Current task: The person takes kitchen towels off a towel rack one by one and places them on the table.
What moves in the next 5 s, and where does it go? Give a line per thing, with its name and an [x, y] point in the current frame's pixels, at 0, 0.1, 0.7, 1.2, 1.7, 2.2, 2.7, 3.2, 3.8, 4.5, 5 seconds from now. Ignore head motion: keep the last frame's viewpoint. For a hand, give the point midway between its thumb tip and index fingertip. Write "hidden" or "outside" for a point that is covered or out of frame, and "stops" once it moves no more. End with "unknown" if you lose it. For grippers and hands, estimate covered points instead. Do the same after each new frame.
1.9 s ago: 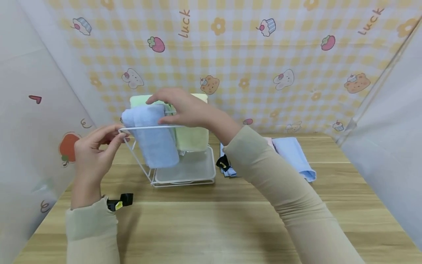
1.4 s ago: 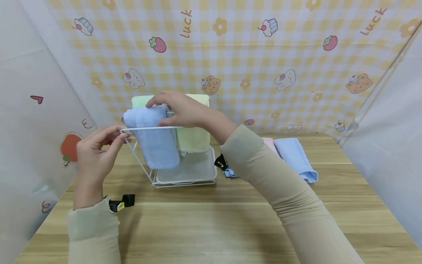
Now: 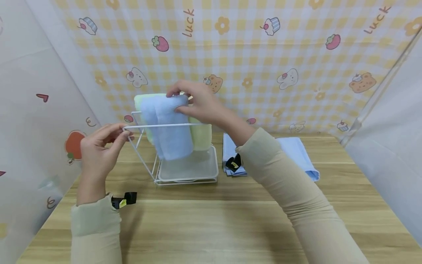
light blue towel: [169, 128] [171, 126] [182, 120] [190, 113] [197, 102] [214, 88] [235, 82] [258, 96] [258, 145] [251, 187] [243, 195]
right hand: [168, 103] [171, 102] [188, 96] [202, 90] [220, 84] [246, 77] [271, 75] [291, 85] [281, 124] [265, 159] [251, 166]

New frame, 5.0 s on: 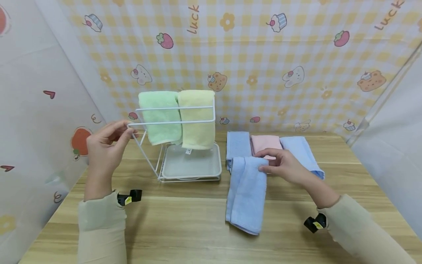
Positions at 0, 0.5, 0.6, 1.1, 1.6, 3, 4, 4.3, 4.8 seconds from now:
right hand: [255, 165] [245, 164] [244, 165] [244, 166] [248, 155] [199, 93] stops

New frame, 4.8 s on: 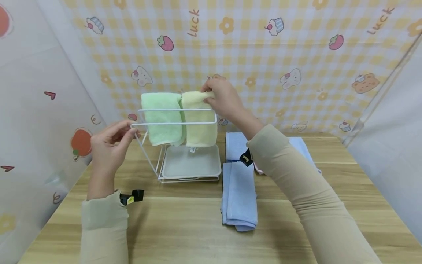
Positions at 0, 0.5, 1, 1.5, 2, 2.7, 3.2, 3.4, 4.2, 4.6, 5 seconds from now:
pale yellow towel: [200, 119] [198, 116] [199, 114] [198, 106] [207, 91] [229, 81] [244, 80] [250, 81] [274, 111] [280, 141] [290, 171]
right hand: [200, 96] [200, 93] [204, 90] [209, 79] [229, 68] [258, 68] [276, 69] [283, 69] [301, 89] [303, 115] [309, 141]

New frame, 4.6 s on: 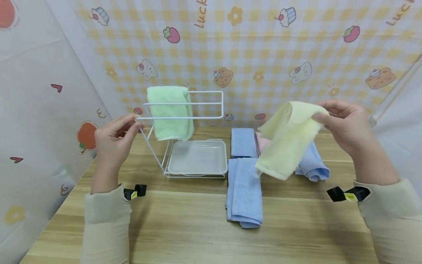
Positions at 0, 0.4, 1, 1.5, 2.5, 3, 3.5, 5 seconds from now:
pale yellow towel: [290, 139] [298, 169] [310, 201] [284, 191] [280, 192] [281, 205] stops
right hand: [315, 111] [320, 139] [325, 171] [295, 163] [279, 164] [280, 156] [265, 131] [181, 92]

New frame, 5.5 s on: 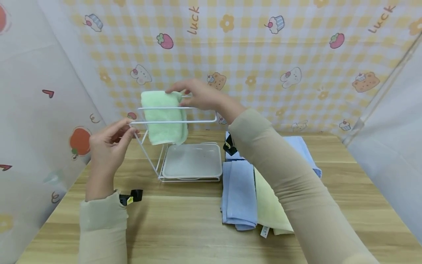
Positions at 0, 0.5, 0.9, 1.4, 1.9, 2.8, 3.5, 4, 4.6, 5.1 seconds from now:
light green towel: [164, 117] [166, 119] [167, 117] [173, 118] [176, 118] [190, 112] [208, 97] [214, 90] [238, 84] [257, 101]
right hand: [168, 98] [170, 98] [168, 98] [173, 98] [176, 96] [193, 88] [221, 75] [235, 73] [261, 68] [279, 80]

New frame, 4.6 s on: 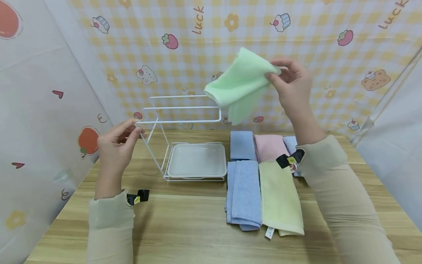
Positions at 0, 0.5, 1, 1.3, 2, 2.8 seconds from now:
light green towel: [243, 84] [262, 100] [288, 134] [311, 153] [342, 189] [324, 204]
right hand: [266, 67] [285, 79] [309, 107] [333, 125] [366, 153] [328, 171]

